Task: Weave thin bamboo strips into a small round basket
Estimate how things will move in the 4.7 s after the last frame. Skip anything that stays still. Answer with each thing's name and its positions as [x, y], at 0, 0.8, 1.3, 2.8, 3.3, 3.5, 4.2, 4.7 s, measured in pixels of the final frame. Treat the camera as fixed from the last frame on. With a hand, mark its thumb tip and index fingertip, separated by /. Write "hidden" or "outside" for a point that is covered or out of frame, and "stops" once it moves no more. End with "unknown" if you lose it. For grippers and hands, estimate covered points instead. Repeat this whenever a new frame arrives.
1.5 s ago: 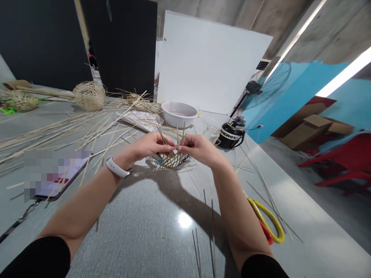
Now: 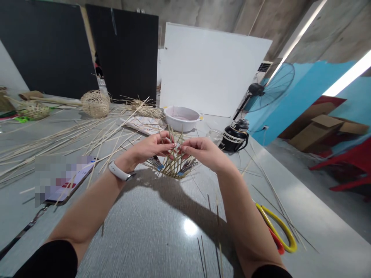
partly woven bamboo basket: [173, 164] [173, 167] [174, 167] [169, 169] [169, 169] [169, 168] [166, 163] [167, 162]
left hand: [179, 146]/[172, 145] [180, 146]/[174, 149] [182, 147]/[178, 146] [178, 145]/[174, 145] [180, 151]/[176, 151] [179, 150]/[177, 151] [177, 150]/[172, 152] [176, 148]/[173, 150]
right hand: [180, 149]/[179, 154] [177, 155]/[178, 162] [183, 140]/[182, 145] [183, 146]/[175, 139] [182, 159]/[175, 156] [181, 158]/[170, 146] [178, 157]/[172, 157] [182, 156]/[174, 157]

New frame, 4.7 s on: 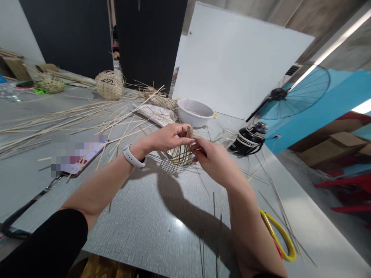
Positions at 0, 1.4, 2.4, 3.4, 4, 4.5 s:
partly woven bamboo basket: [181, 154] [187, 163] [187, 155] [184, 146] [193, 163] [192, 162]
metal clip with blue tip: hidden hidden [201, 152] [197, 138] [210, 150] [211, 170]
left hand: [193, 141]/[189, 142] [196, 147]/[198, 145] [189, 150]/[187, 153] [179, 128]/[175, 133] [185, 123]/[178, 130] [206, 136]/[197, 137]
right hand: [197, 151]/[189, 150] [188, 153]/[189, 155] [172, 175]/[177, 170] [199, 142]/[199, 138] [224, 138]/[217, 133] [228, 131]/[219, 129]

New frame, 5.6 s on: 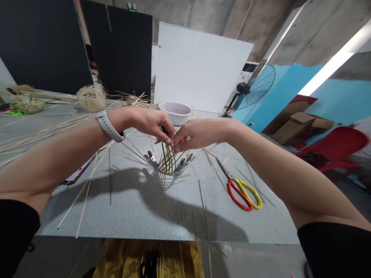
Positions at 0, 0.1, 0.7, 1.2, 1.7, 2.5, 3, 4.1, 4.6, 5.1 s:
partly woven bamboo basket: [168, 161] [167, 161] [173, 155] [178, 157] [176, 157] [172, 150] [172, 150] [175, 156] [173, 156] [175, 158]
metal clip with blue tip: [180, 165] [179, 165] [184, 159] [188, 159] [187, 158] [180, 153] [181, 152] [186, 146] [182, 146] [184, 144]
left hand: [168, 147]/[168, 146] [168, 147]/[169, 146] [180, 138]/[185, 118] [186, 148]/[180, 145] [181, 147]/[180, 147] [175, 140]/[174, 135] [173, 133]/[172, 132] [182, 148]/[182, 149] [178, 148]/[178, 148] [178, 152]/[181, 150]
right hand: [176, 151]/[176, 151] [176, 149]/[176, 146] [178, 147]/[182, 151] [182, 142]/[187, 147] [177, 141]/[181, 139] [179, 144]/[183, 153] [180, 143]/[185, 152] [181, 150]/[187, 153] [181, 148]/[184, 152] [184, 135]/[184, 140]

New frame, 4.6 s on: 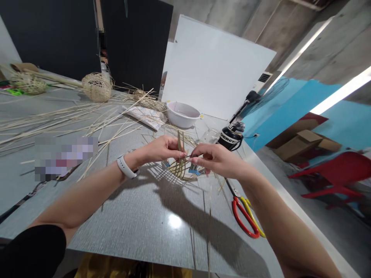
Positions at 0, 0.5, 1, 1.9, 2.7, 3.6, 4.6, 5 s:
partly woven bamboo basket: [180, 166] [181, 169] [182, 170] [192, 153] [181, 144] [179, 159] stops
metal clip with blue tip: [191, 157] [194, 155] [193, 160] [206, 141] [204, 132] hidden hidden hidden
left hand: [187, 158]/[186, 158] [186, 162]/[188, 161] [187, 162]/[189, 161] [174, 123]/[166, 114] [171, 143]/[168, 143] [176, 156]/[173, 156] [177, 154]/[177, 153] [180, 156]/[176, 154]
right hand: [190, 160]/[193, 164] [196, 145]/[194, 149] [189, 151]/[189, 156] [205, 131]/[207, 139] [212, 118]/[210, 123] [193, 140]/[191, 132] [180, 145]/[181, 147] [179, 145]/[177, 147]

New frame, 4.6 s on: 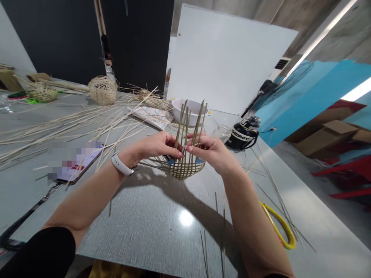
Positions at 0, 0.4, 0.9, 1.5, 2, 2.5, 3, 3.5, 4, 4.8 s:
left hand: [184, 157]/[183, 156] [187, 159]/[183, 156] [191, 156]/[189, 152] [187, 152]/[184, 142] [186, 155]/[184, 157] [186, 159]/[186, 159] [191, 154]/[184, 154] [188, 151]/[184, 144] [185, 150]/[185, 147] [183, 151]/[184, 150]
right hand: [186, 148]/[187, 149] [185, 147]/[183, 149] [186, 148]/[181, 146] [189, 145]/[182, 145] [191, 148]/[183, 149] [188, 148]/[184, 148] [188, 144]/[187, 141] [189, 142]/[202, 116] [188, 141]/[189, 136] [186, 146]/[192, 151]

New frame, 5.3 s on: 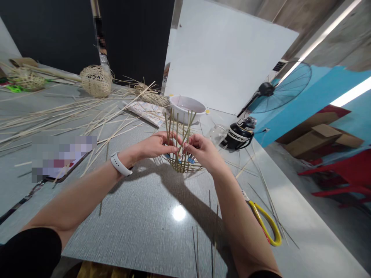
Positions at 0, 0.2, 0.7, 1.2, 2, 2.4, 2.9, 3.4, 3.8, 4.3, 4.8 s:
right hand: [182, 144]/[189, 146] [182, 145]/[185, 150] [184, 149]/[180, 155] [183, 144]/[185, 149] [183, 143]/[189, 150] [183, 145]/[185, 151] [183, 149]/[181, 154] [182, 147]/[184, 147] [181, 150]/[184, 149] [182, 151]/[184, 149] [180, 147]/[183, 152]

